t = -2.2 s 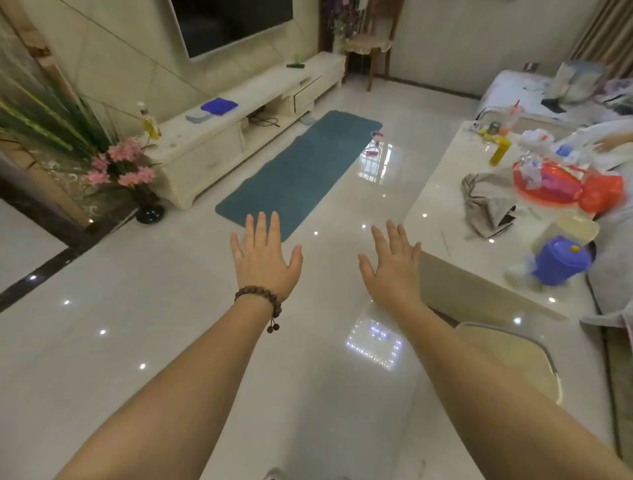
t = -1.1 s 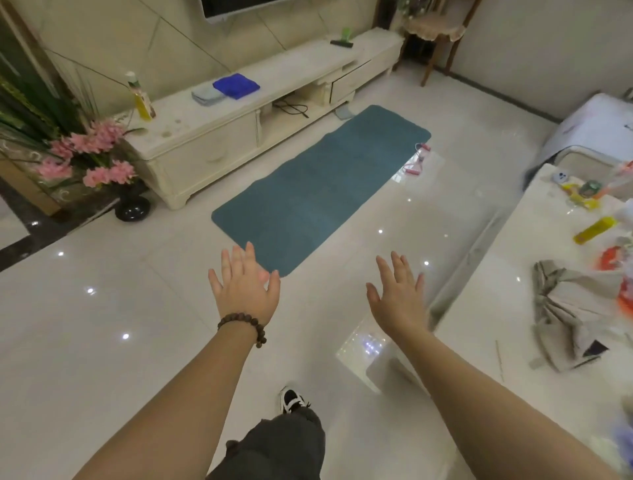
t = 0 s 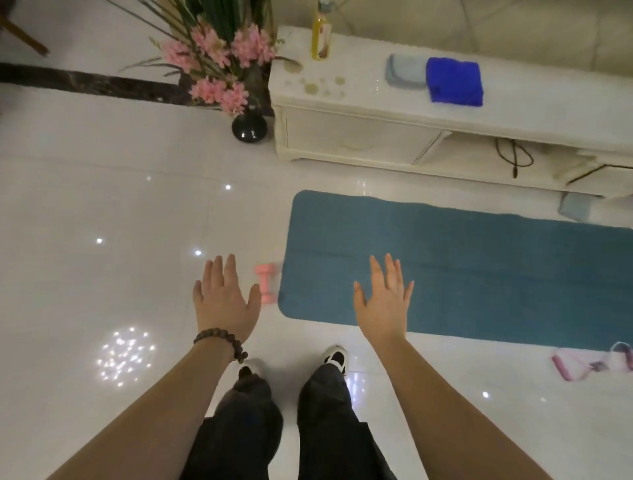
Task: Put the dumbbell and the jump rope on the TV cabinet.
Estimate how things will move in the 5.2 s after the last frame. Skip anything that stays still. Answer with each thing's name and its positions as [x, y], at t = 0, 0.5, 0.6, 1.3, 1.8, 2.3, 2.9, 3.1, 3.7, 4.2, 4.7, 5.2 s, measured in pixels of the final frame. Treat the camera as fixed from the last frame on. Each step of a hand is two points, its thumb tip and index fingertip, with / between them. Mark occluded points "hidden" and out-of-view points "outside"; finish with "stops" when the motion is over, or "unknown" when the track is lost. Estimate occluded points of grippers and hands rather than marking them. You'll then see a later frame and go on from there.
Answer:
pink dumbbell: [265, 284] [265, 284] [265, 284] [265, 281] [268, 270] [385, 293] outside outside outside outside outside [567, 383]
left hand: [253, 281]/[228, 254] [263, 281]/[246, 269] [267, 282]/[250, 272] [266, 286]/[265, 285] [267, 277]/[264, 276] [380, 303]/[376, 295] outside outside outside outside outside [570, 383]/[571, 385]
right hand: [358, 280]/[374, 256] [315, 271]/[323, 255] [307, 265]/[314, 251] [305, 260]/[310, 247] [350, 263]/[360, 243] [492, 370]/[525, 351] outside outside outside outside outside [560, 370]/[559, 361]

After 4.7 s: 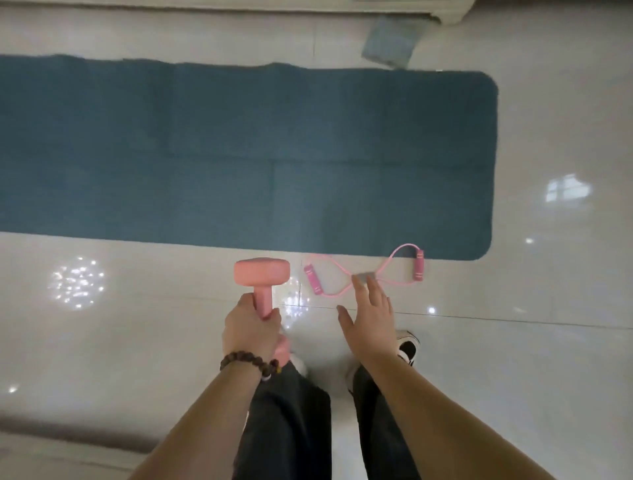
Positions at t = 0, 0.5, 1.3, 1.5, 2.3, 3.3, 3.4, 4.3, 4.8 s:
pink dumbbell: [263, 302] [264, 299] [362, 279] [371, 271] [383, 261] outside outside outside outside
pink jump rope with handles: [364, 274] [367, 276] [398, 271] [399, 269] [499, 246] outside outside outside outside
left hand: [271, 306]/[264, 309] [269, 299]/[265, 302] [366, 281]/[364, 284] [374, 273]/[371, 275] [390, 268]/[382, 265] outside outside outside outside
right hand: [342, 302]/[356, 272] [305, 284]/[315, 272] [415, 265]/[420, 265] [419, 259]/[426, 257] [538, 257]/[550, 249] unknown

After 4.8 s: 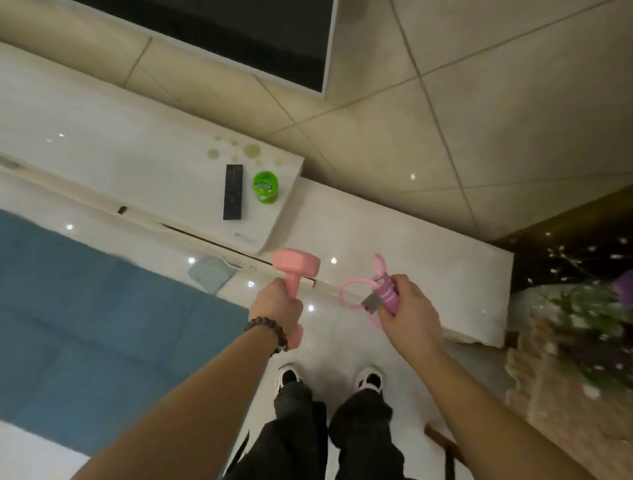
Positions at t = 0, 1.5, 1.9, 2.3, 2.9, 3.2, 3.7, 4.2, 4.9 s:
pink dumbbell: [293, 287] [298, 213] [298, 213] [301, 213] [307, 203] [306, 204] [305, 205] [303, 212] [306, 215]
pink jump rope with handles: [374, 292] [333, 207] [332, 225] [333, 229] [332, 217] [336, 219] [332, 248] [330, 234] [334, 238]
left hand: [290, 301]/[290, 297] [306, 239]/[292, 214] [299, 243]/[291, 214] [299, 248]/[295, 220] [309, 230]/[302, 202] [305, 237]/[303, 215] [301, 232]/[303, 215] [301, 240]/[301, 224] [309, 228]/[290, 206]
right hand: [374, 298]/[385, 286] [333, 225]/[335, 209] [331, 224]/[338, 211] [342, 206]/[340, 198] [333, 213]/[337, 192] [330, 245]/[328, 226] [341, 268]/[332, 257] [338, 261]/[326, 235] [335, 224]/[333, 201]

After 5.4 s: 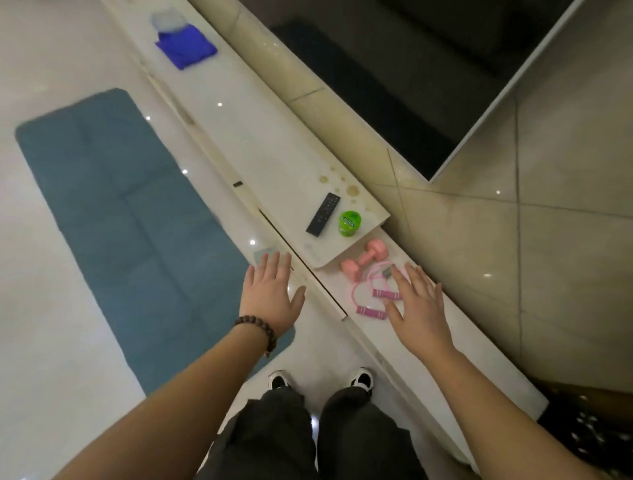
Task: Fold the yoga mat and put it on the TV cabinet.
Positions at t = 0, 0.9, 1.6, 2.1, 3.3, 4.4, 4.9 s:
teal and green yoga mat: [133, 233] [133, 233] [133, 233] [133, 233] [133, 233] [133, 233] [118, 218]
left hand: [303, 282]/[284, 249] outside outside outside outside [69, 244]/[88, 232] [76, 246]/[98, 245]
right hand: [388, 297]/[392, 268] [180, 443]/[163, 407] outside outside outside [93, 264]/[111, 260] [96, 263]/[120, 260]

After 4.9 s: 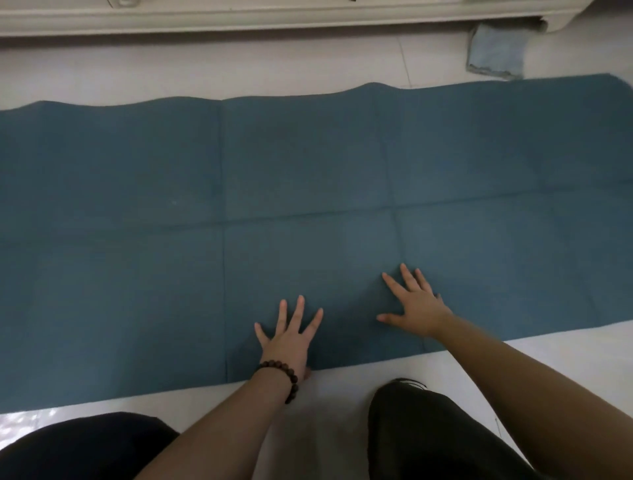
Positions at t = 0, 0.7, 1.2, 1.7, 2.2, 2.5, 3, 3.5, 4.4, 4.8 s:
teal and green yoga mat: [309, 220] [291, 166] [296, 156] [301, 171] [303, 170] [305, 217] [304, 222] [300, 220] [305, 224] [305, 219]
left hand: [294, 356]/[320, 307] [277, 227]/[296, 207] [257, 193]/[270, 149] [276, 223]/[263, 183] [227, 219]/[268, 180] [229, 274]/[276, 236] [358, 286]/[352, 239] [409, 268]/[385, 213] [398, 278]/[386, 223] [268, 262]/[291, 222]
right hand: [376, 316]/[383, 272] [428, 220]/[395, 200] [380, 78]/[368, 20] [351, 205]/[347, 176] [401, 196]/[359, 162] [410, 267]/[371, 227] [444, 286]/[433, 245] [525, 240]/[508, 201] [505, 266]/[507, 223] [386, 265]/[362, 240]

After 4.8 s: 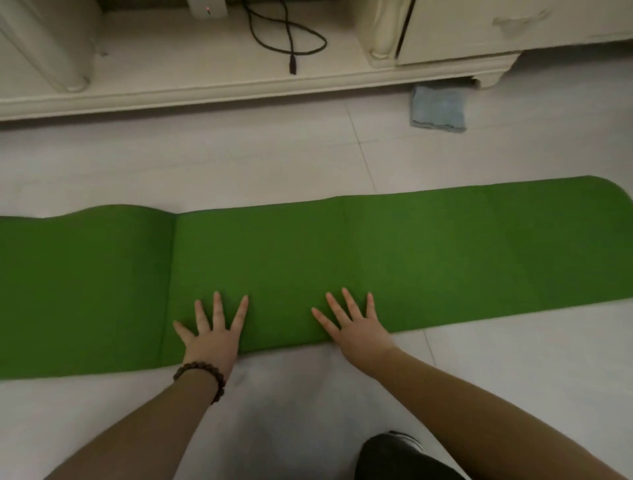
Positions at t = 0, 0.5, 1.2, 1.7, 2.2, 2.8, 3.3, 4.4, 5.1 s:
teal and green yoga mat: [267, 277] [233, 294] [185, 300] [167, 324] [186, 327] [292, 308] [359, 299] [359, 311] [311, 316]
left hand: [211, 338]/[236, 291] [157, 384]/[172, 320] [86, 384]/[78, 337] outside/[7, 385] [62, 411]/[33, 380] [389, 335]/[372, 281] [407, 341]/[400, 304] [407, 354]/[389, 309] [415, 348]/[423, 301]
right hand: [343, 331]/[315, 304] [269, 367]/[269, 311] [143, 395]/[140, 328] [172, 385]/[132, 359] [137, 417]/[132, 364] [493, 310]/[466, 265] [564, 310]/[543, 281] [579, 297]/[590, 262] [505, 333]/[467, 300]

